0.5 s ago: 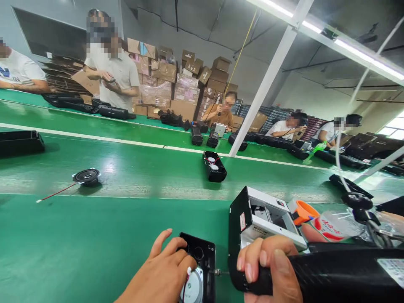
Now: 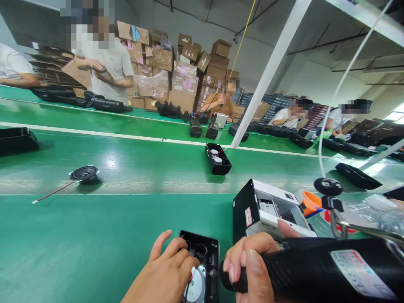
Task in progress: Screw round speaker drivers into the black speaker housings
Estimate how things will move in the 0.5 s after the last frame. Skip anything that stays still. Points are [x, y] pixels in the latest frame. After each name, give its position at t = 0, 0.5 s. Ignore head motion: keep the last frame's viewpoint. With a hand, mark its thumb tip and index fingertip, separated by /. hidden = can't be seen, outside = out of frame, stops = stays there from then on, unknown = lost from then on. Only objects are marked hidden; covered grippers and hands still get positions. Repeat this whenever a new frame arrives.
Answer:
black electric screwdriver: [336, 279] [313, 267]
left hand: [188, 289]/[195, 272] outside/[197, 276]

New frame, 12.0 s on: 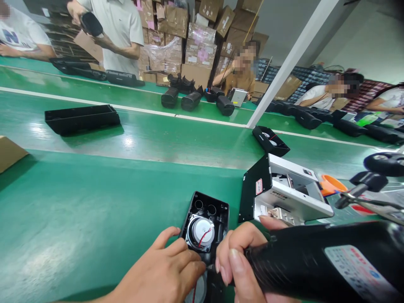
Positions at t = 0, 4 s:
round speaker driver with red wire: [202, 232] [227, 232]
round speaker driver with red wire: [196, 290] [204, 261]
black speaker housing: [203, 248] [204, 227]
left hand: [197, 285]/[206, 272] [188, 245]/[224, 239]
right hand: [238, 239]/[260, 216] outside

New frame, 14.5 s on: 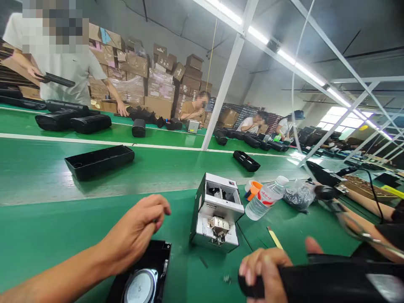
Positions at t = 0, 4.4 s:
black electric screwdriver: [322, 284] [270, 209]
right hand: [265, 253]/[283, 234] [231, 208]/[243, 205]

